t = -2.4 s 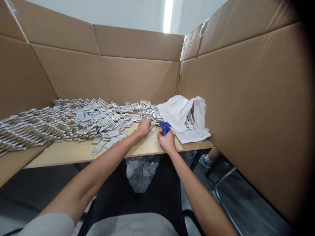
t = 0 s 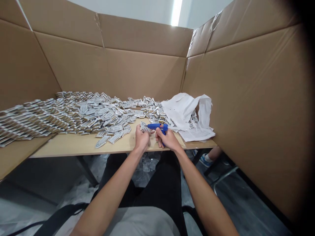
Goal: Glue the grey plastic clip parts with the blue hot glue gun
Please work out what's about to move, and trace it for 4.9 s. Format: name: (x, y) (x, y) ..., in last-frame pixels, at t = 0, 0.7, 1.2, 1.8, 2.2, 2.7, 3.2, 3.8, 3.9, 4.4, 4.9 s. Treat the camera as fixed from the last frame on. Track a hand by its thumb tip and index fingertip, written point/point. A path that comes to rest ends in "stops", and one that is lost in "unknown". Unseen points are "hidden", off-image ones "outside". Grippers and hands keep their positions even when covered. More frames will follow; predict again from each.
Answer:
blue hot glue gun: (158, 127) (158, 126) (158, 126) (158, 126) (163, 125) (171, 123) (159, 128) stops
right hand: (156, 128)/(156, 137) (155, 128)/(158, 139) (155, 128)/(158, 140) (154, 129)/(157, 138) (159, 127)/(159, 134) (172, 120)/(166, 130) (157, 129)/(158, 138) (157, 129)/(159, 139) (157, 129)/(160, 140) (157, 129)/(162, 141) (157, 129)/(158, 139)

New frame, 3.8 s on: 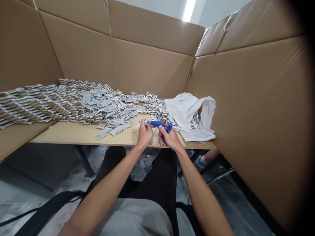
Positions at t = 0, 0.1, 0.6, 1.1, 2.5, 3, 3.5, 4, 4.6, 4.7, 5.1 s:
blue hot glue gun: (161, 125) (161, 125) (161, 125) (162, 125) (171, 122) (162, 123) (167, 122) (175, 121) (168, 121) stops
grey plastic clip: hidden hidden hidden hidden hidden hidden (137, 101) (153, 127) stops
right hand: (159, 125)/(160, 136) (159, 126)/(161, 137) (159, 126)/(162, 139) (159, 126)/(159, 136) (168, 121)/(165, 129) (157, 132)/(160, 127) (161, 128)/(164, 125) (163, 124)/(167, 125) (159, 128)/(161, 123) (157, 129)/(160, 124) (159, 127)/(160, 127)

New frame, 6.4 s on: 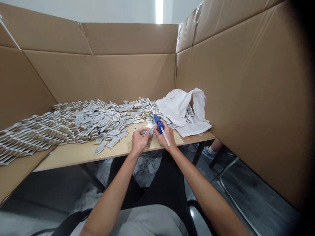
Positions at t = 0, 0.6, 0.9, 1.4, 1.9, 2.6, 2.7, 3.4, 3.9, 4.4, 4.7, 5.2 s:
blue hot glue gun: (159, 123) (160, 124) (160, 122) (154, 127) (155, 127) (155, 126) (155, 126) (155, 126) (155, 126) (155, 126) (159, 123) (158, 125)
grey plastic clip: (148, 131) (146, 131) (140, 131) (138, 129) (139, 128) (139, 127) (139, 127) (139, 128) (139, 128) (141, 127) (142, 127) (141, 130)
left hand: (155, 131)/(151, 130) (153, 132)/(147, 128) (145, 126)/(140, 128) (145, 129)/(142, 130) (146, 130)/(146, 132) (146, 130)/(146, 133) (146, 130)/(146, 133) (146, 130)/(146, 133) (146, 131)/(146, 133) (147, 131)/(147, 132) (148, 130)/(144, 130) (141, 126)/(140, 132)
right hand: (155, 130)/(156, 127) (153, 130)/(157, 127) (157, 123)/(155, 130) (153, 128)/(154, 137) (153, 127)/(154, 136) (152, 128)/(156, 138) (152, 127)/(156, 138) (152, 128)/(157, 139) (151, 129)/(156, 139) (151, 129)/(154, 136) (156, 124)/(155, 133) (155, 125)/(156, 133)

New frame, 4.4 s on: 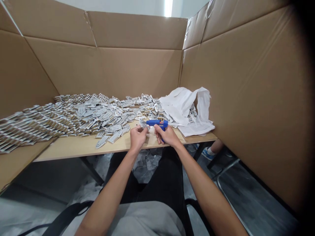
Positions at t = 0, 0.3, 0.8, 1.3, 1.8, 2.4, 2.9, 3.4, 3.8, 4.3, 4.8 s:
blue hot glue gun: (157, 123) (162, 121) (161, 122) (158, 123) (157, 123) (157, 123) (157, 123) (157, 124) (160, 122) (162, 121) (168, 119)
grey plastic clip: (143, 124) (144, 123) (143, 126) (144, 126) (144, 127) (144, 126) (144, 126) (144, 127) (146, 127) (111, 103) hidden
left hand: (149, 128)/(149, 129) (150, 127)/(146, 126) (143, 123)/(141, 129) (144, 123)/(141, 131) (145, 124)/(142, 130) (145, 125)/(142, 131) (144, 125)/(142, 131) (145, 125)/(142, 131) (147, 126)/(146, 130) (114, 105)/(113, 107) (130, 110)/(129, 108)
right hand: (154, 126)/(156, 134) (159, 121)/(157, 130) (158, 122)/(157, 131) (154, 125)/(157, 134) (154, 125)/(157, 135) (154, 125)/(158, 137) (154, 126)/(158, 138) (153, 126)/(157, 138) (157, 123)/(157, 132) (159, 121)/(158, 130) (162, 118)/(162, 127)

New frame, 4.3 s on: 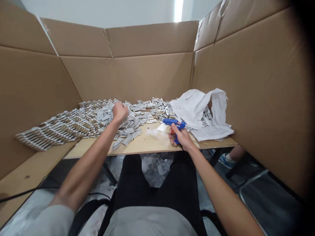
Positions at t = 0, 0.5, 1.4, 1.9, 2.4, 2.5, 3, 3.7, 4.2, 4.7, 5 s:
blue hot glue gun: (174, 123) (181, 121) (172, 126) (172, 125) (179, 123) (182, 122) (182, 122) (179, 123) (182, 122) (180, 122) (176, 124)
left hand: (128, 108)/(127, 110) (142, 112)/(141, 111) (147, 118)/(149, 118) (132, 105)/(126, 102) (158, 123)/(158, 120) (156, 121)/(156, 119) (168, 131)/(164, 129) (164, 129)/(160, 125) (164, 128)/(157, 127) (169, 134)/(164, 127) (172, 135)/(167, 130)
right hand: (172, 123)/(170, 132) (175, 121)/(175, 129) (169, 134)/(172, 129) (172, 133)/(174, 128) (171, 129)/(174, 128) (172, 128)/(176, 126) (172, 128)/(176, 127) (171, 129)/(174, 128) (173, 128)/(176, 127) (171, 126)/(173, 126) (169, 127)/(170, 127)

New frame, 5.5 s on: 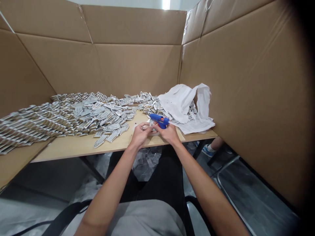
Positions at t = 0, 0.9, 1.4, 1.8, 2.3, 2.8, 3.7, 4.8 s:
grey plastic clip: (149, 126) (143, 121) (142, 121) (143, 121) (143, 121) (142, 122) (142, 122) (142, 124)
left hand: (156, 127)/(150, 126) (149, 121)/(143, 122) (149, 124)/(144, 123) (149, 124)/(143, 123) (149, 124)/(142, 123) (149, 124)/(143, 123) (144, 122)/(142, 125) (143, 123)/(141, 128)
right hand: (155, 124)/(156, 122) (152, 124)/(154, 129) (153, 123)/(155, 131) (152, 123)/(156, 132) (152, 123)/(155, 132) (152, 124)/(154, 131) (157, 119)/(158, 127) (153, 123)/(156, 132)

